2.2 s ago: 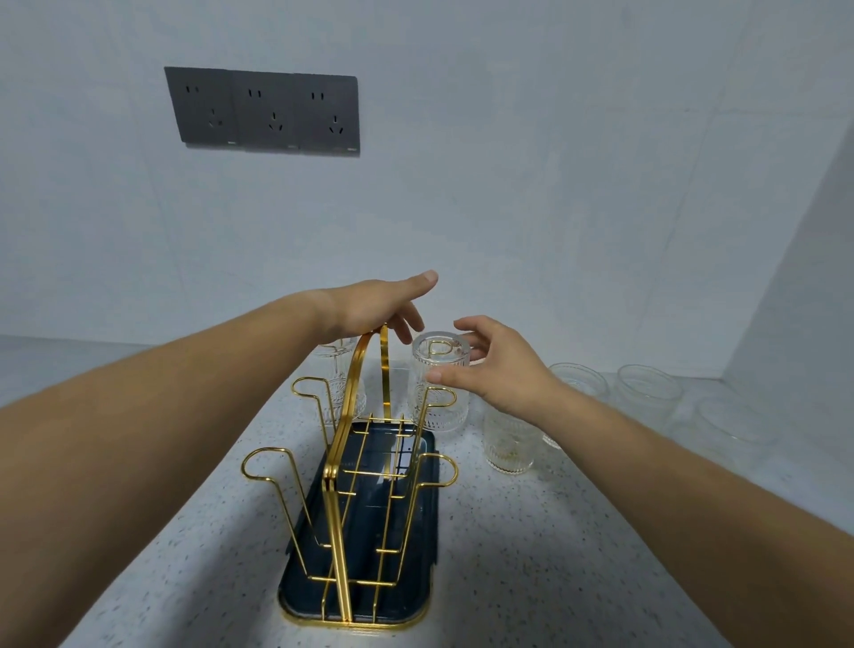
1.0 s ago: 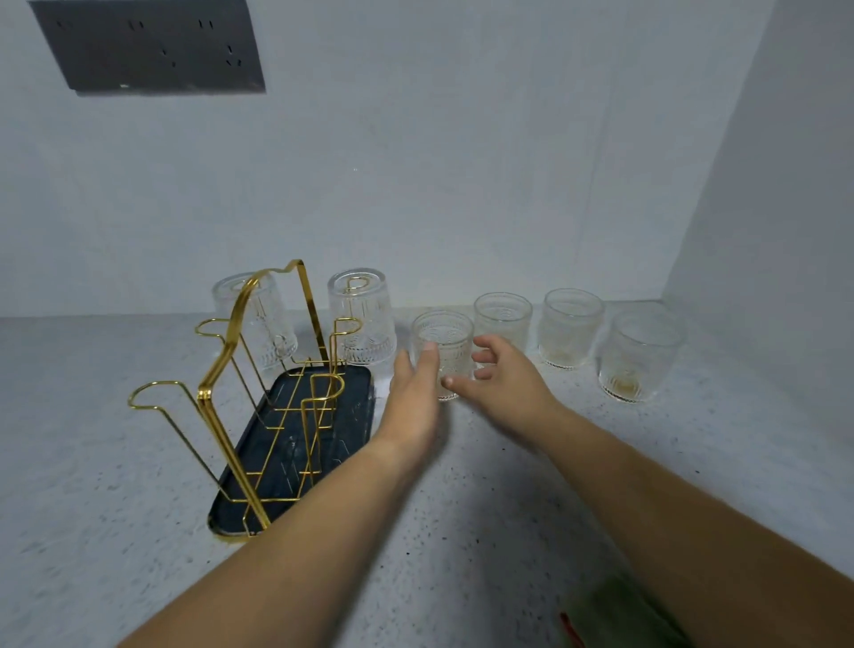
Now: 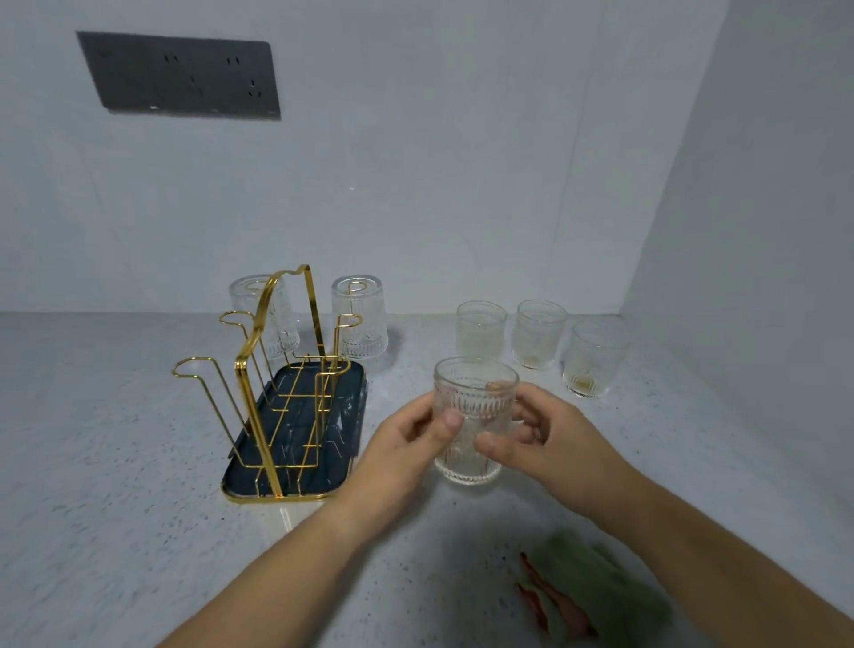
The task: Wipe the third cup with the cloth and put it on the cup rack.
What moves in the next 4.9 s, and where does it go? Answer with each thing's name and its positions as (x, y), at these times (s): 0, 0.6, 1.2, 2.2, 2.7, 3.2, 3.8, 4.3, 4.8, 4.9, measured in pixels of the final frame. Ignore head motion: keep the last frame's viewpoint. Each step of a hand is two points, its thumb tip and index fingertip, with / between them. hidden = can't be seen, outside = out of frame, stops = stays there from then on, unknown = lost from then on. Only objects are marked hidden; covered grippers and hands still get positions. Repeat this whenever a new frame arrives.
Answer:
clear embossed glass cup: (474, 420) (453, 522) (454, 541) (436, 505) (462, 540) (456, 553) (458, 556) (464, 569) (422, 537) (445, 550)
green and pink cloth: (591, 592) (563, 545) (558, 509) (485, 420) (502, 428) (488, 440) (497, 441) (504, 449) (478, 462) (500, 425)
left hand: (468, 410)/(473, 398) (461, 544)/(460, 471) (441, 539)/(453, 495) (432, 483)/(452, 453) (465, 518)/(506, 481) (431, 514)/(504, 504) (435, 513)/(498, 497) (466, 532)/(481, 513) (463, 552)/(454, 467) (484, 566)/(468, 472)
right hand: (477, 443)/(476, 395) (546, 628)/(537, 559) (552, 558)/(546, 594) (477, 521)/(489, 414) (535, 557)/(533, 422) (521, 577)/(514, 420) (529, 565)/(519, 428) (516, 580)/(536, 442) (475, 613)/(502, 464) (510, 551)/(513, 425)

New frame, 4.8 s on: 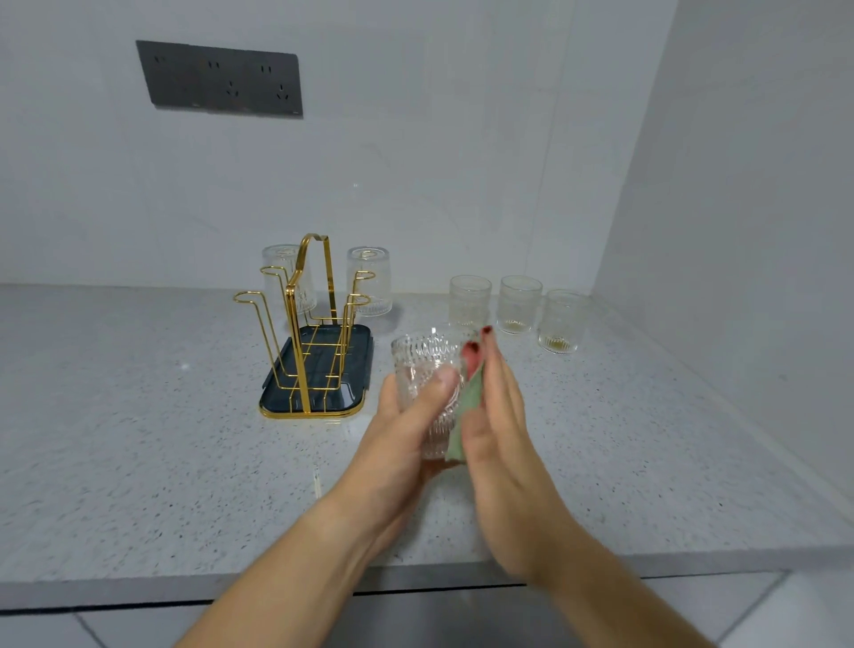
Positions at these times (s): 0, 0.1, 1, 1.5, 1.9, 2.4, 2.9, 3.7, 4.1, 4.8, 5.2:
clear embossed glass cup: (431, 394) (448, 401) (432, 387) (426, 376) (442, 394) (449, 402) (453, 402) (438, 423) (477, 466) (475, 433) (475, 452)
green and pink cloth: (468, 398) (486, 367) (455, 416) (454, 413) (471, 375) (485, 381) (496, 359) (485, 402) (489, 472) (498, 430) (497, 461)
left hand: (461, 376)/(453, 359) (475, 385)/(463, 360) (447, 351)/(441, 371) (442, 337)/(438, 366) (429, 354)/(476, 356) (440, 366)/(479, 369) (434, 368)/(483, 368) (439, 380)/(468, 385) (466, 414)/(495, 436) (460, 422)/(452, 395) (449, 393)/(495, 439)
right hand: (470, 401)/(487, 332) (491, 363)/(495, 310) (456, 455)/(480, 356) (438, 473)/(467, 363) (473, 392)/(493, 314) (484, 400)/(504, 325) (489, 386)/(514, 316) (523, 383)/(476, 411) (481, 537)/(447, 504) (465, 469)/(440, 439) (459, 514)/(453, 511)

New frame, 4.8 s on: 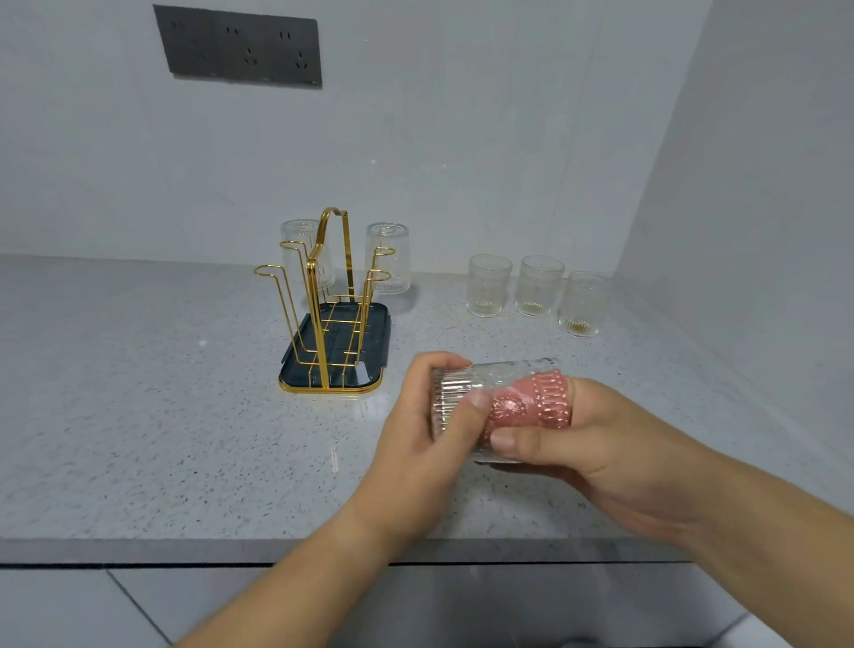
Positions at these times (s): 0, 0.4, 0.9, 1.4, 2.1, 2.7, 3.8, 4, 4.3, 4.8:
clear embossed glass cup: (500, 410) (499, 430) (494, 425) (521, 411) (511, 425) (511, 428) (518, 433) (513, 430) (513, 436) (482, 396)
green and pink cloth: (526, 408) (522, 440) (504, 439) (521, 429) (533, 437) (532, 438) (528, 442) (523, 441) (528, 440) (540, 383)
left hand: (486, 399)/(477, 373) (474, 370)/(520, 417) (477, 355)/(471, 394) (488, 373)/(510, 415) (480, 365)/(524, 467) (490, 368)/(517, 447) (504, 420)/(494, 413) (485, 395)/(521, 436) (503, 394)/(539, 442) (465, 379)/(485, 382)
right hand: (491, 446)/(465, 416) (483, 490)/(476, 488) (498, 402)/(458, 445) (525, 405)/(481, 432) (502, 458)/(474, 474) (495, 466)/(481, 486) (525, 417)/(484, 435) (509, 454)/(493, 454) (511, 449)/(497, 452) (549, 356)/(526, 375)

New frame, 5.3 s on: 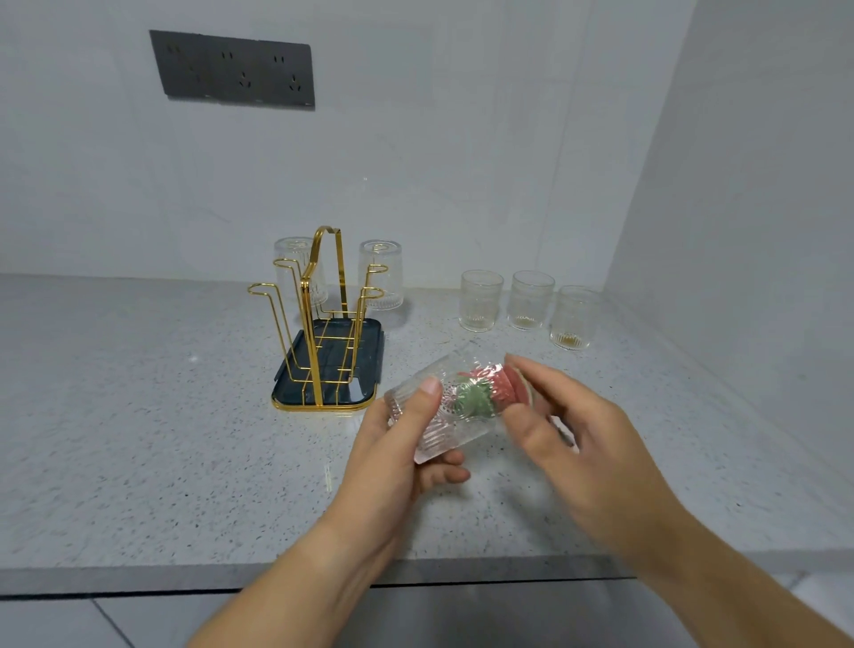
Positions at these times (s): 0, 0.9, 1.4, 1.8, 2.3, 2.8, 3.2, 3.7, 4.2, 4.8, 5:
clear embossed glass cup: (456, 401) (468, 415) (472, 412) (468, 422) (480, 411) (492, 407) (473, 435) (476, 420) (484, 420) (480, 430) (465, 442)
green and pink cloth: (490, 391) (497, 430) (518, 406) (501, 415) (529, 410) (542, 404) (515, 426) (523, 415) (534, 413) (534, 424) (514, 431)
left hand: (448, 376)/(442, 385) (442, 366)/(496, 416) (495, 423)/(452, 391) (445, 362)/(506, 426) (480, 376)/(461, 383) (523, 417)/(477, 375) (466, 368)/(511, 452) (491, 383)/(497, 419) (505, 424)/(474, 403) (502, 437)/(464, 414) (468, 391)/(499, 456)
right hand: (508, 394)/(489, 366) (505, 416)/(517, 467) (529, 346)/(487, 342) (494, 401)/(510, 445) (528, 362)/(501, 395) (550, 354)/(507, 379) (503, 421)/(521, 466) (528, 392)/(511, 433) (535, 376)/(498, 404) (535, 383)/(495, 420) (519, 427)/(512, 465)

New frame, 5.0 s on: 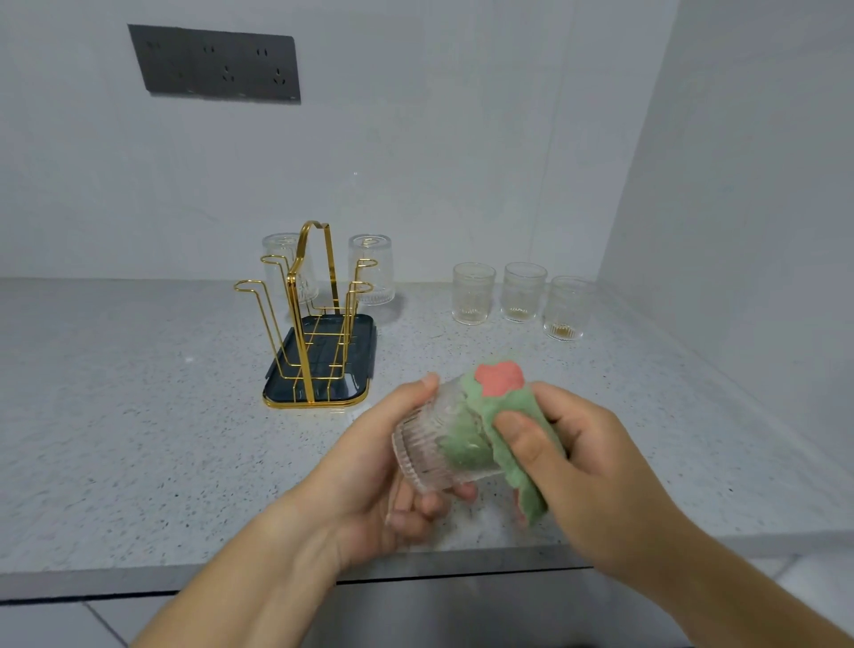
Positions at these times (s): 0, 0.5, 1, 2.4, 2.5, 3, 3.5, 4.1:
clear embossed glass cup: (454, 434) (462, 420) (472, 488) (419, 374) (416, 375) (431, 374) (445, 381) (442, 415)
green and pink cloth: (500, 421) (517, 411) (499, 441) (468, 464) (480, 448) (484, 459) (493, 471) (536, 415)
left hand: (456, 382)/(488, 447) (489, 429)/(465, 409) (493, 483)/(493, 444) (454, 360)/(420, 345) (460, 361)/(424, 350) (481, 370)/(426, 341) (506, 387)/(442, 347) (489, 413)/(447, 375)
right hand: (505, 417)/(498, 455) (520, 378)/(490, 425) (485, 420)/(507, 462) (522, 391)/(427, 385) (544, 384)/(442, 379) (543, 377)/(435, 386) (540, 384)/(442, 384) (561, 370)/(518, 370)

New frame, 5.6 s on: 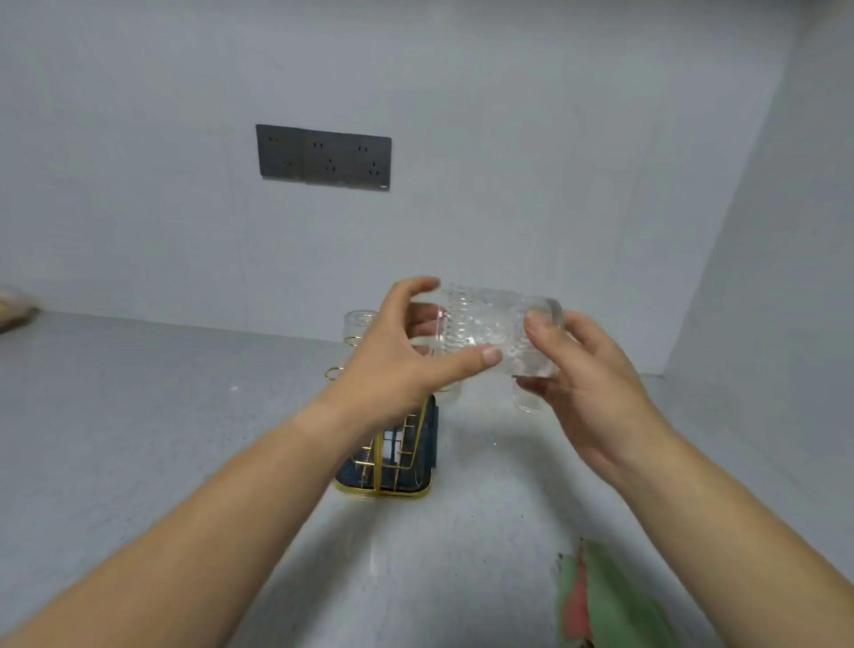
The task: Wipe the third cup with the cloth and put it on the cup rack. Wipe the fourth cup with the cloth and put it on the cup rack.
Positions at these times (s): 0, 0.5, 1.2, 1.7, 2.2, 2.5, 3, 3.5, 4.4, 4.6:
clear embossed glass cup: (496, 331) (364, 295) (364, 330) (370, 364) (368, 371) (366, 372) (355, 360) stops
left hand: (506, 367)/(449, 285) (366, 297)/(363, 264) (357, 329)/(353, 305) (366, 365)/(360, 338) (362, 376)/(360, 345) (359, 377)/(356, 347) (332, 338)/(329, 321) (487, 307)/(487, 299) (656, 404)/(623, 396) (646, 383)/(648, 395)
right hand: (524, 313)/(518, 315) (335, 257)/(359, 233) (326, 292)/(350, 278) (342, 338)/(355, 315) (345, 349)/(355, 319) (344, 347)/(355, 318) (395, 305)/(401, 294) (591, 418)/(593, 412) (632, 418)/(650, 398) (637, 419)/(652, 395)

